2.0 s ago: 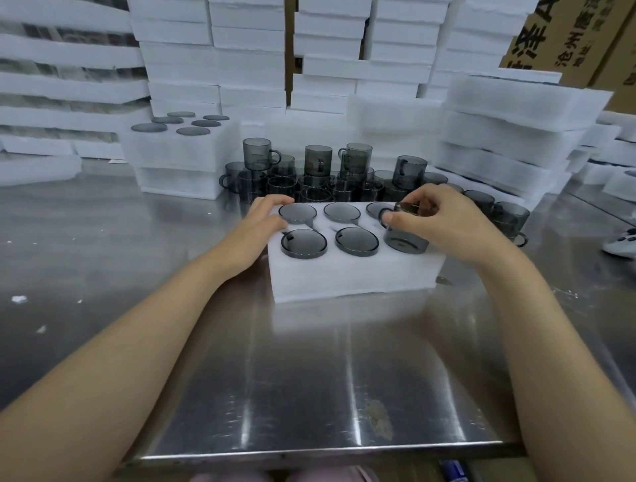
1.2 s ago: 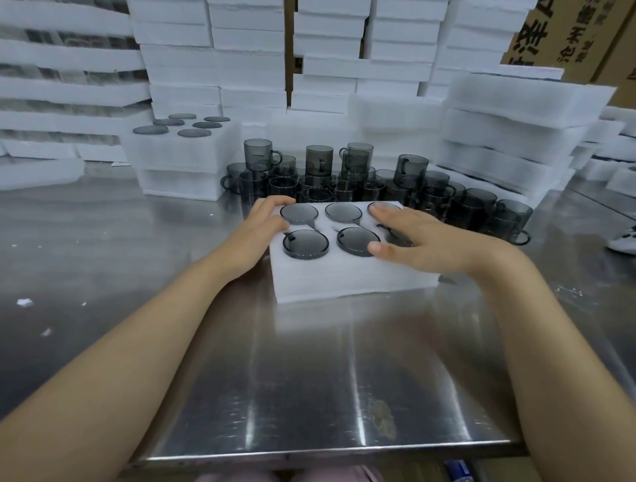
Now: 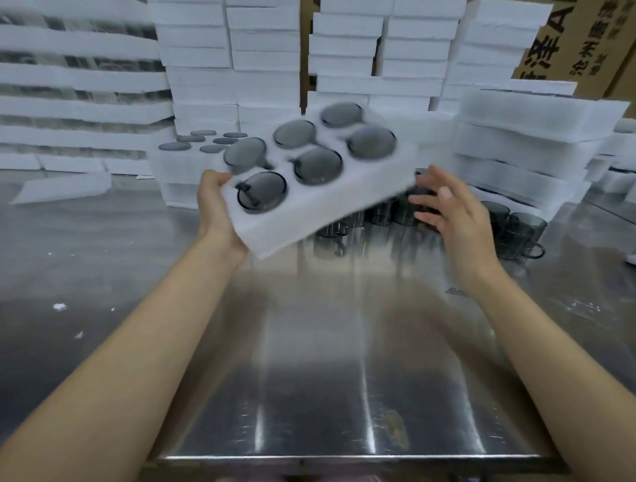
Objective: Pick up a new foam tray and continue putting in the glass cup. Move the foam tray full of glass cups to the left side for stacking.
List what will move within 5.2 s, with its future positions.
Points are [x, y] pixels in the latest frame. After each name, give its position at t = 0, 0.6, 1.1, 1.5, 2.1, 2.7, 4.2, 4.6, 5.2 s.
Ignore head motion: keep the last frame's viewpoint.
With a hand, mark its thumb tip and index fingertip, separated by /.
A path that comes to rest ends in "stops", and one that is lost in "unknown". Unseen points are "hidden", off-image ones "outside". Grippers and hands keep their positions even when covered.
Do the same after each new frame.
white foam tray: [318, 179] [203, 118] [196, 129] stops
white foam tray: [326, 142] [326, 142] [326, 142] [326, 142] [317, 145] [307, 88] [344, 260] [344, 262] [350, 261]
smoky glass cup: [332, 174] [332, 174] [332, 174] [332, 174] [332, 174] [332, 174] [330, 173] [324, 157] [305, 208]
left hand: [233, 175]/[251, 177] [168, 78]/[140, 111] [209, 151]/[173, 160] [304, 216]/[303, 199] [311, 226]/[310, 208] [307, 218]/[306, 201] [283, 224]/[300, 211] [287, 222]/[306, 212] [286, 206]/[302, 211]
right hand: [439, 188]/[429, 168] [367, 248]/[351, 246] [372, 233]/[359, 232] [375, 219]/[361, 214] [324, 136]/[319, 132] [327, 107]/[325, 96] [335, 164]/[325, 154] [326, 138]/[325, 144] [317, 203]/[311, 199]

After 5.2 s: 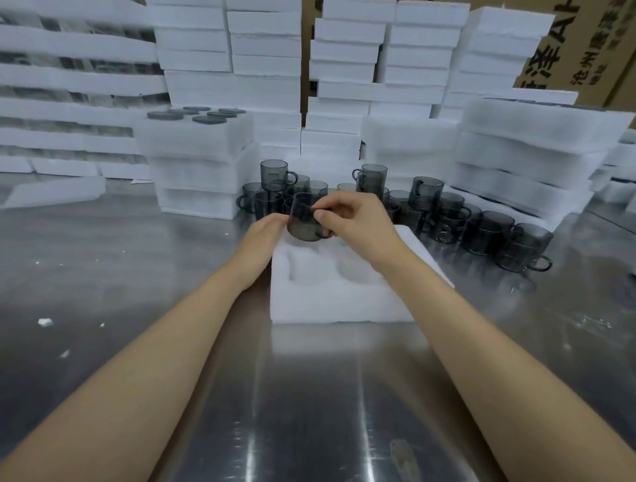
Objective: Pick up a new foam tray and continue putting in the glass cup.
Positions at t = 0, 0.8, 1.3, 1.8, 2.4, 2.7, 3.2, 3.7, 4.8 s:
smoky glass cup: [307, 218] [298, 232] [300, 236] stops
smoky glass cup: [371, 181] [371, 181] [371, 181] [371, 181] [368, 173] [358, 195] [357, 205] [345, 225] [349, 237]
right hand: [320, 214]/[314, 210] [313, 236]/[301, 233] [315, 246]/[299, 243] [387, 183]/[373, 162] [356, 195]/[363, 188] [363, 215]/[363, 210] [362, 207]/[363, 210] [352, 221]/[345, 216] [433, 195]/[429, 175]

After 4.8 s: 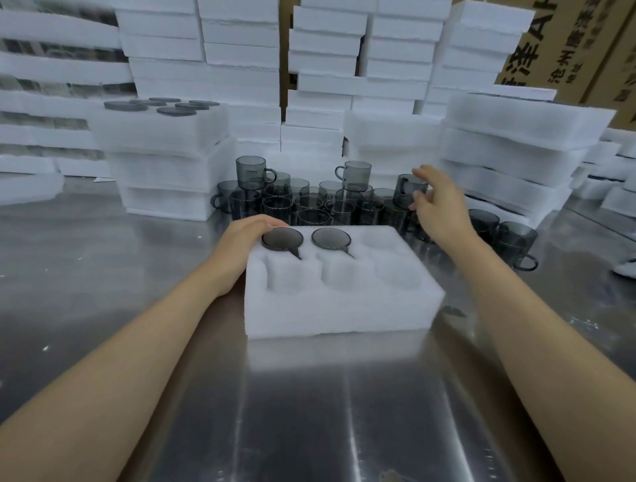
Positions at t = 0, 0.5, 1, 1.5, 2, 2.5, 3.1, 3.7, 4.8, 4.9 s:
smoky glass cup: [410, 191] [424, 167] [400, 199] [414, 195] [390, 207] [377, 229] [373, 241] hidden hidden hidden
smoky glass cup: [251, 172] [251, 172] [251, 172] [251, 172] [251, 172] [251, 172] [251, 172] [251, 172] [310, 206] [308, 208]
right hand: [419, 193]/[414, 173] [416, 162]/[433, 148] [380, 207]/[383, 200] [417, 183]/[407, 185] [380, 209]/[387, 209] [375, 235]/[367, 193] [363, 256]/[352, 229] [271, 166]/[254, 147] [329, 183]/[325, 208] [318, 201]/[328, 215]

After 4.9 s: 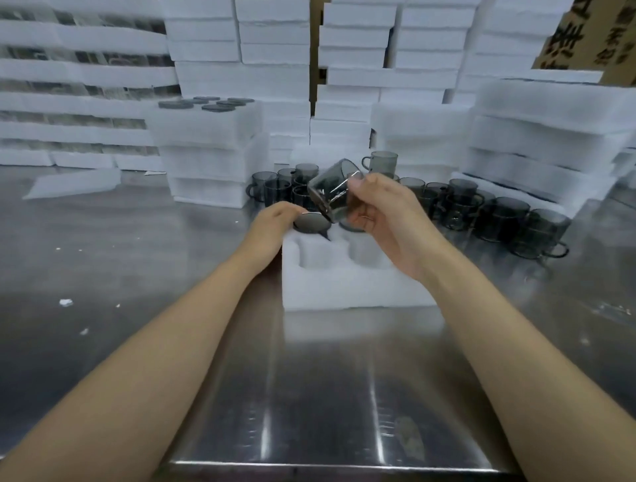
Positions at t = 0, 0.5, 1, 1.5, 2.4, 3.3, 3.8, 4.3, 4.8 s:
smoky glass cup: [336, 190] [317, 240] [316, 242] [315, 248] [315, 255] stops
smoky glass cup: [383, 164] [383, 164] [383, 164] [383, 164] [383, 164] [386, 155] [378, 187] [372, 240] [368, 246]
left hand: [297, 210]/[310, 214] [297, 211]/[309, 208] [299, 209]/[310, 209] [299, 208]/[310, 208] [297, 211]/[308, 221] [296, 209]/[300, 226] [294, 209]/[293, 230] [294, 210]/[295, 227] [295, 210]/[297, 226]
right hand: [345, 183]/[354, 196] [335, 243]/[337, 235] [309, 256]/[302, 219] [309, 251]/[294, 221] [311, 251]/[317, 258] [404, 152]/[398, 157] [397, 171]/[390, 167] [364, 217]/[354, 215] [356, 229]/[358, 230]

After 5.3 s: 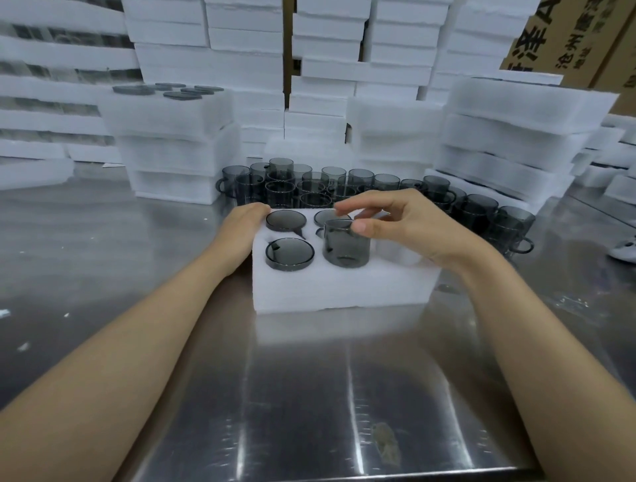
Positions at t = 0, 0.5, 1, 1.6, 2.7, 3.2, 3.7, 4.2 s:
smoky glass cup: hidden hidden hidden [427, 212] [403, 208] [397, 241] [396, 245] hidden
right hand: [350, 226]/[335, 211] [346, 264]/[327, 241] [425, 219]/[419, 191] [421, 227]/[417, 209] [393, 186]/[401, 191] [383, 205]/[420, 226] [363, 209]/[382, 211] [341, 226]/[347, 200]

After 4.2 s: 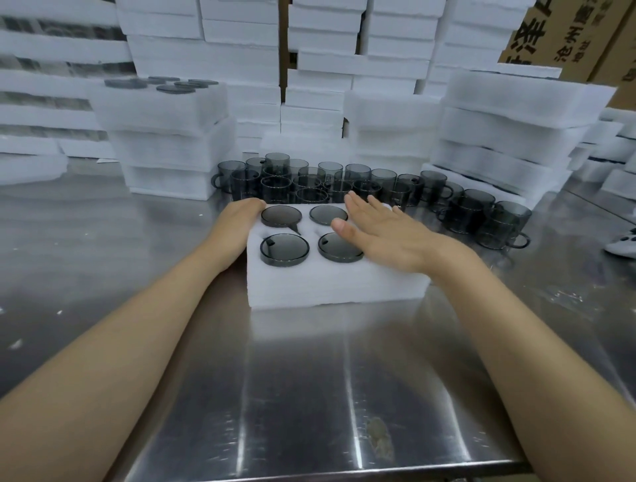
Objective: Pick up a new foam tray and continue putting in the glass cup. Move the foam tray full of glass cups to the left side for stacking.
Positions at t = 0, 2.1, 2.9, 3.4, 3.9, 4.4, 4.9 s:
white foam tray: [338, 256] [135, 208] stops
white foam tray: [304, 148] [304, 148] [304, 148] [298, 146] [296, 103] [288, 145] [341, 220]
left hand: [261, 203]/[264, 222] [276, 200]/[288, 201] [299, 225]/[302, 207] [298, 225]/[303, 214] [296, 222]/[301, 209] [248, 199]/[265, 196] [227, 172]/[245, 169]
right hand: [336, 221]/[343, 196] [335, 201]/[317, 203] [297, 138]/[309, 163] [303, 141]/[312, 155] [301, 112]/[301, 110] [335, 191]/[321, 187] [393, 178]/[379, 173]

